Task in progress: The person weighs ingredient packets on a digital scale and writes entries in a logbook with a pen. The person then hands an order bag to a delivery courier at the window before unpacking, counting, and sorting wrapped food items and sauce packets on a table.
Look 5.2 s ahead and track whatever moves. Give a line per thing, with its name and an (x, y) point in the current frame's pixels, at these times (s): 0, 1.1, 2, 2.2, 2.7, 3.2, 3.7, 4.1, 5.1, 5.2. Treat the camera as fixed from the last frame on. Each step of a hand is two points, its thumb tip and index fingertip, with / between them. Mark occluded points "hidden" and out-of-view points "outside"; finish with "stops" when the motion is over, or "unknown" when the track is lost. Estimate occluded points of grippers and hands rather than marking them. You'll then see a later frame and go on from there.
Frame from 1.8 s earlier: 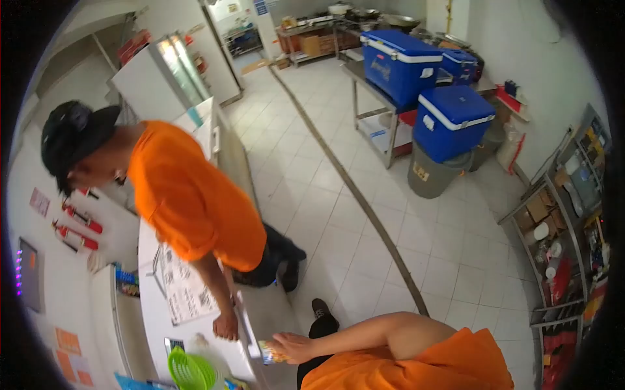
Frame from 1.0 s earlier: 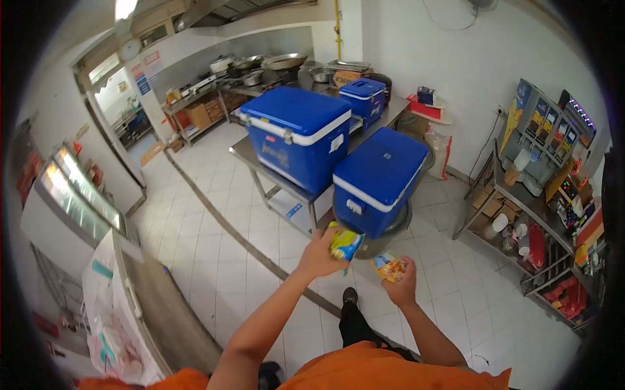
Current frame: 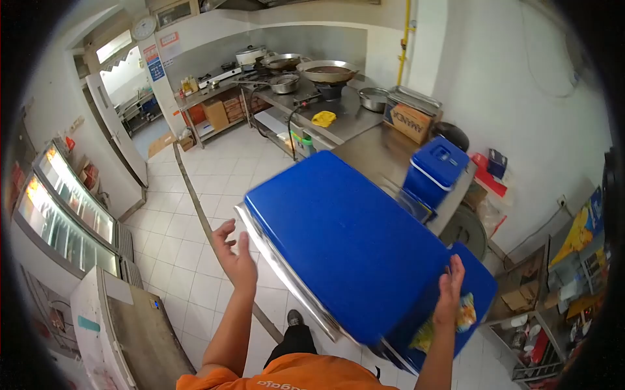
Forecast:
large blue cooler: (347, 244) (292, 207) (307, 160) (320, 163) stops
digital scale: (412, 206) (412, 206) (371, 228) (359, 244) (355, 250) (344, 239) stops
left hand: (245, 235)/(233, 226) (244, 140)/(247, 139) (296, 124)/(297, 110) (308, 123)/(310, 110) (321, 122)/(319, 106) (366, 153)/(375, 136) (366, 154)/(375, 140) (367, 154)/(373, 140) (371, 155)/(378, 135) (374, 155)/(380, 135)
right hand: (444, 274)/(456, 256) (341, 236)/(362, 238) (355, 257)/(357, 256) (343, 281)/(344, 280) (351, 304)/(354, 307) (325, 296)/(339, 291) (257, 232)/(257, 225) (228, 220)/(216, 197) (194, 199)/(201, 196) (195, 208)/(202, 206)

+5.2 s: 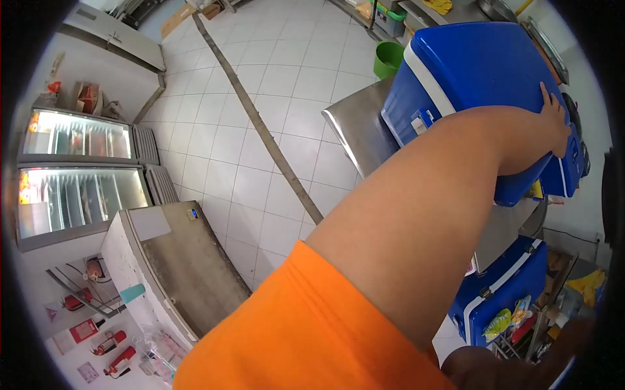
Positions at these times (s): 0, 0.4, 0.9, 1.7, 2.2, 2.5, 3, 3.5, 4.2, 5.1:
green Nestea packet: (498, 325) (498, 325) (498, 325) (498, 325) (498, 325) (498, 325) (498, 325) (498, 325) (496, 250) (494, 237)
left hand: (560, 156)/(569, 131) (560, 152)/(567, 127) (562, 156)/(564, 132) (551, 141)/(562, 125) stops
right hand: (392, 294)/(390, 261) (348, 279)/(346, 259) (414, 383)/(404, 360) (431, 266)/(453, 258) (439, 274)/(462, 272) (437, 275)/(461, 272) (432, 272)/(455, 261) (481, 290)/(495, 298) (486, 259)/(511, 252) (487, 301)/(498, 310)

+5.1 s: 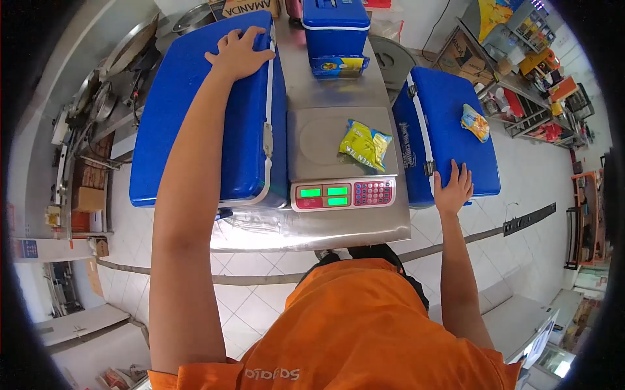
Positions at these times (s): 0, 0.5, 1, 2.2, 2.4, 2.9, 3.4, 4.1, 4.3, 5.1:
left hand: (270, 55)/(261, 30) (269, 55)/(261, 31) (280, 80)/(256, 70) (536, 267)/(537, 263) (547, 283)/(547, 280) (550, 308)/(550, 307) (556, 312)/(553, 307) stops
right hand: (438, 172)/(455, 159) (437, 180)/(454, 164) (441, 298)/(446, 291) (502, 321)/(492, 326) (509, 322)/(499, 329) (534, 343)/(534, 343) (532, 350)/(533, 351) (539, 336)/(538, 337) stops

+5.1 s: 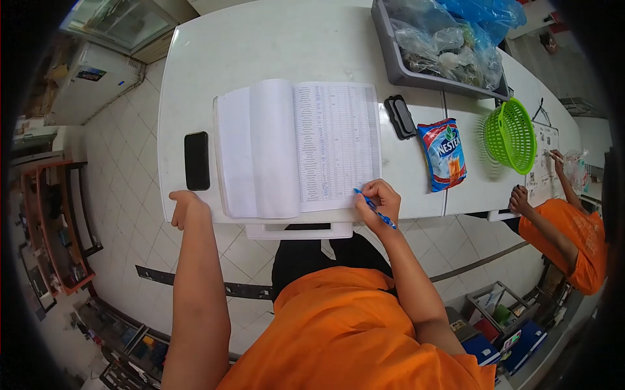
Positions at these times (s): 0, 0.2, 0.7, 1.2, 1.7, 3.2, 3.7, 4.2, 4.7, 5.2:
blue pen: (375, 209) (381, 207) (378, 206) (374, 211) (380, 184) (470, 312) (461, 297) (449, 278) (395, 250) (381, 201)
left hand: (171, 202)/(178, 229) (171, 203)/(177, 230) (171, 204)/(177, 230) (172, 187)/(171, 210) (287, 170)/(270, 158) (490, 266)/(481, 261) unknown
right hand: (360, 195)/(369, 197) (365, 192)/(374, 196) (364, 193)/(374, 197) (359, 197)/(367, 198) (377, 177)/(378, 193) (481, 306)/(474, 306) unknown

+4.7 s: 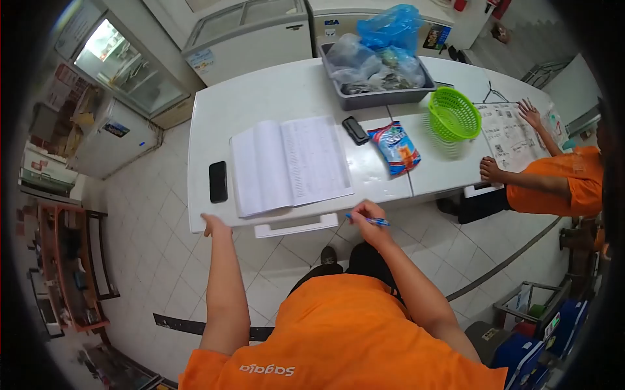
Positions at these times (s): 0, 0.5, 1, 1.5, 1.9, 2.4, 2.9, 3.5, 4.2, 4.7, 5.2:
green Nestea packet: (550, 342) (550, 342) (550, 342) (550, 342) (550, 342) (550, 342) (550, 342) (550, 342) (550, 342) (548, 342) (565, 308)
small orange and light blue packet: (525, 379) (525, 379) (525, 379) (525, 379) (525, 379) (525, 379) (525, 379) (525, 379) (525, 379) (529, 373) (553, 341)
blue pen: (369, 220) (352, 191) (349, 192) (348, 192) (404, 185) (423, 185) (468, 318) (508, 327) (517, 381) hidden hidden
left hand: (203, 213)/(210, 232) (205, 213)/(210, 231) (205, 213)/(211, 231) (205, 213)/(211, 232) (205, 213)/(210, 233) (226, 231)/(211, 241) (456, 246)/(448, 234) (491, 252)/(485, 248) (552, 329)/(555, 337) (550, 338)/(548, 347) (568, 308)/(563, 312)
right hand: (355, 213)/(355, 214) (341, 185)/(343, 185) (338, 184)/(343, 185) (339, 184)/(343, 185) (395, 168)/(392, 170) (415, 177)/(423, 177) (468, 316)/(469, 312) (509, 323)/(508, 325) (521, 374)/(516, 383) (532, 367)/(526, 379) (554, 337)/(551, 349)

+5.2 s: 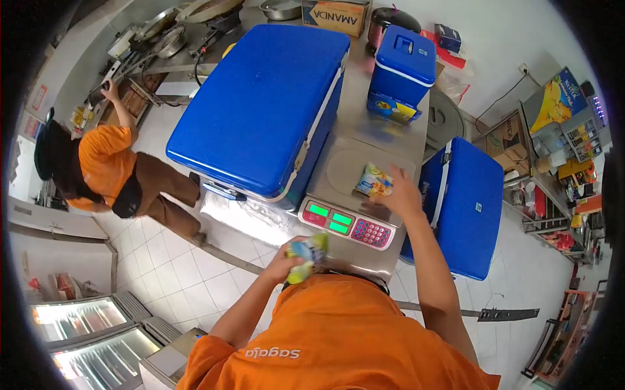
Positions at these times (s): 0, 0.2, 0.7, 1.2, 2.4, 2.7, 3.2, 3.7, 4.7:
green Nestea packet: (307, 257) (273, 258) (286, 259) (316, 278) (505, 338) outside outside outside hidden
small orange and light blue packet: (374, 182) (375, 181) (372, 179) (395, 292) outside outside outside outside hidden
blue pen: hidden hidden hidden (412, 286) outside outside hidden hidden hidden
left hand: (304, 262)/(308, 239) (266, 258)/(271, 243) (276, 256)/(286, 248) (305, 271)/(330, 265) (511, 340)/(505, 340) outside outside outside outside
right hand: (376, 200)/(393, 164) (377, 199)/(395, 162) (375, 200)/(387, 176) (398, 301)/(403, 296) outside outside outside outside outside

